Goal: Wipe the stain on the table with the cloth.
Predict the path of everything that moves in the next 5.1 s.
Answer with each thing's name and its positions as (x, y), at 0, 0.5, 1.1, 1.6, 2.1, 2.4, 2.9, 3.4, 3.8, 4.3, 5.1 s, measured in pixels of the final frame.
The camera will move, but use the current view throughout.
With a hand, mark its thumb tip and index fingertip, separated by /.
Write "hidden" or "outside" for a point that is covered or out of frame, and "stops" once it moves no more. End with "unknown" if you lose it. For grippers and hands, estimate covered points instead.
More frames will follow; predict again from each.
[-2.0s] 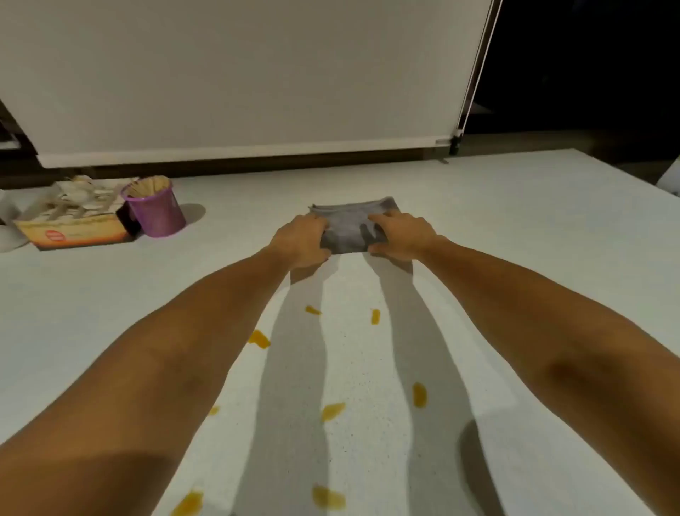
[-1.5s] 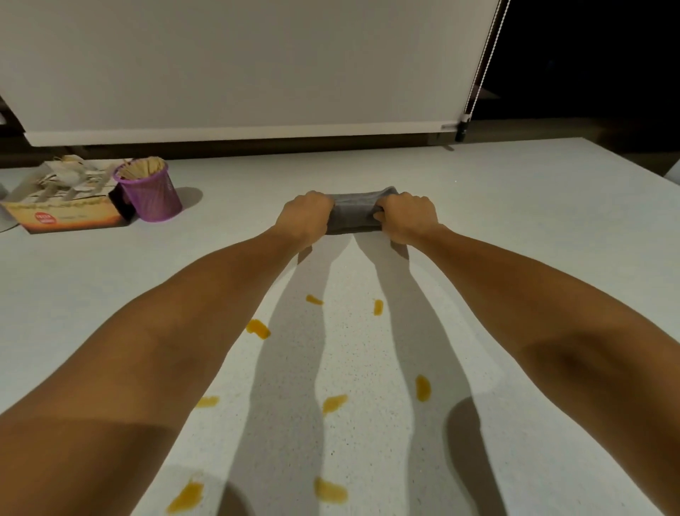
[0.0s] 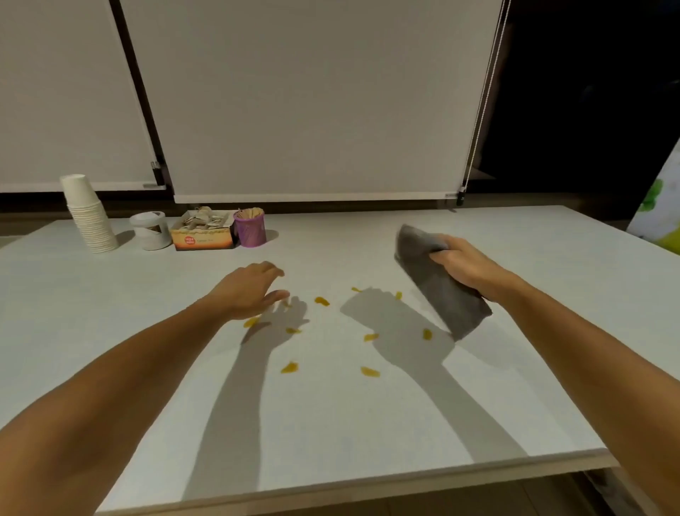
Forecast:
gray cloth: (441, 281) (415, 330) (415, 314) (383, 269) (360, 276) (363, 309) (357, 390) (352, 342) (332, 286) (284, 279) (283, 395)
left hand: (287, 292)/(282, 274) (215, 320)/(208, 307) (214, 318)/(213, 299) (214, 318)/(214, 296) (213, 319)/(214, 298) (214, 319)/(215, 299) (213, 317)/(215, 299) (213, 316)/(216, 297) (213, 316)/(216, 296) (213, 316)/(216, 296) (213, 315)/(206, 297)
right hand: (434, 249)/(418, 244) (374, 332)/(398, 312) (378, 309)/(408, 294) (349, 269)/(380, 259) (339, 290)/(348, 268) (336, 325)/(347, 296) (321, 424)/(333, 365) (311, 346)/(339, 314) (295, 285)/(322, 271) (259, 293)/(267, 272) (243, 429)/(255, 375)

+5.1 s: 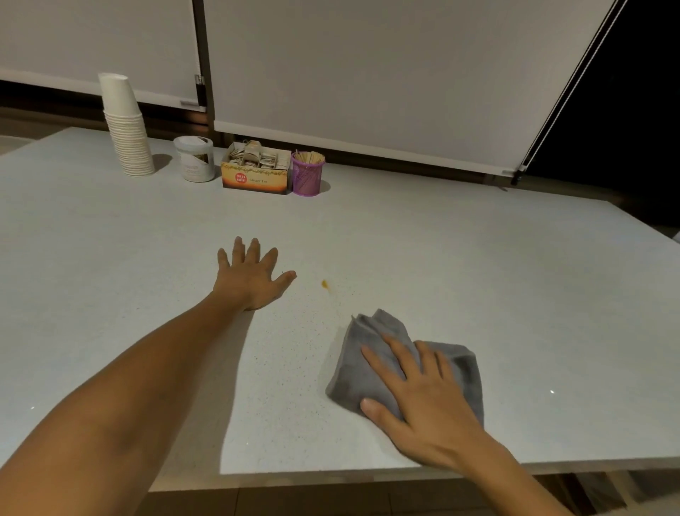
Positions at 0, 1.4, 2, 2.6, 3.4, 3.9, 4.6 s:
gray cloth: (404, 372) (329, 225) (342, 283) (403, 364) (509, 294) (462, 245) (353, 283)
left hand: (292, 270)/(274, 247) (280, 265)/(274, 245) stops
right hand: (363, 403)/(364, 345) (298, 226)/(312, 208) (308, 290)/(320, 261) (370, 377)/(378, 331) (467, 281)/(490, 267) (425, 238)/(447, 229) (303, 295)/(329, 260)

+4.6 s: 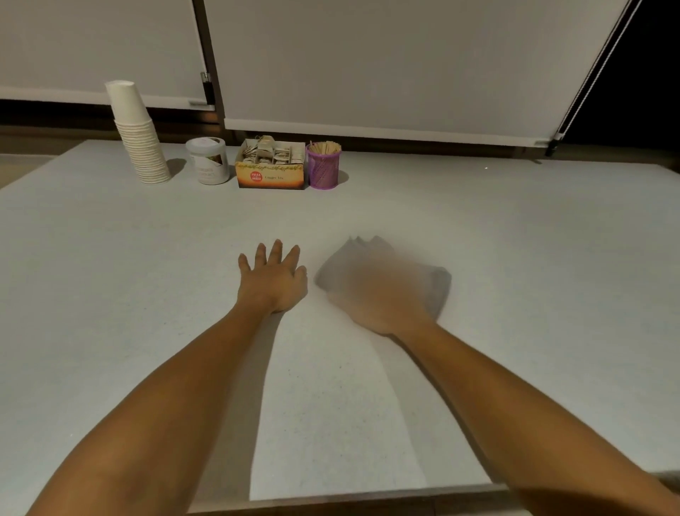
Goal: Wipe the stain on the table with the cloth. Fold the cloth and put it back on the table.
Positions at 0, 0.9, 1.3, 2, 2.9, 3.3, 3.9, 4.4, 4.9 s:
gray cloth: (382, 281) (379, 351) (381, 340) (397, 337) (495, 230) (488, 212) (457, 220) (459, 190) (449, 198)
left hand: (301, 268)/(293, 246) (296, 283)/(290, 283) (361, 302)/(337, 289) (397, 290)/(382, 281) (521, 172)/(487, 129) (450, 202)/(450, 214) (432, 203)/(426, 191) (441, 193)/(431, 159) (433, 196)/(423, 199)
right hand: (331, 298)/(355, 258) (343, 379)/(338, 325) (370, 364)/(360, 311) (432, 346)/(426, 297) (510, 211)/(505, 209) (501, 190)/(494, 193) (483, 210)/(481, 212) (484, 184)/(490, 170) (465, 199)/(467, 188)

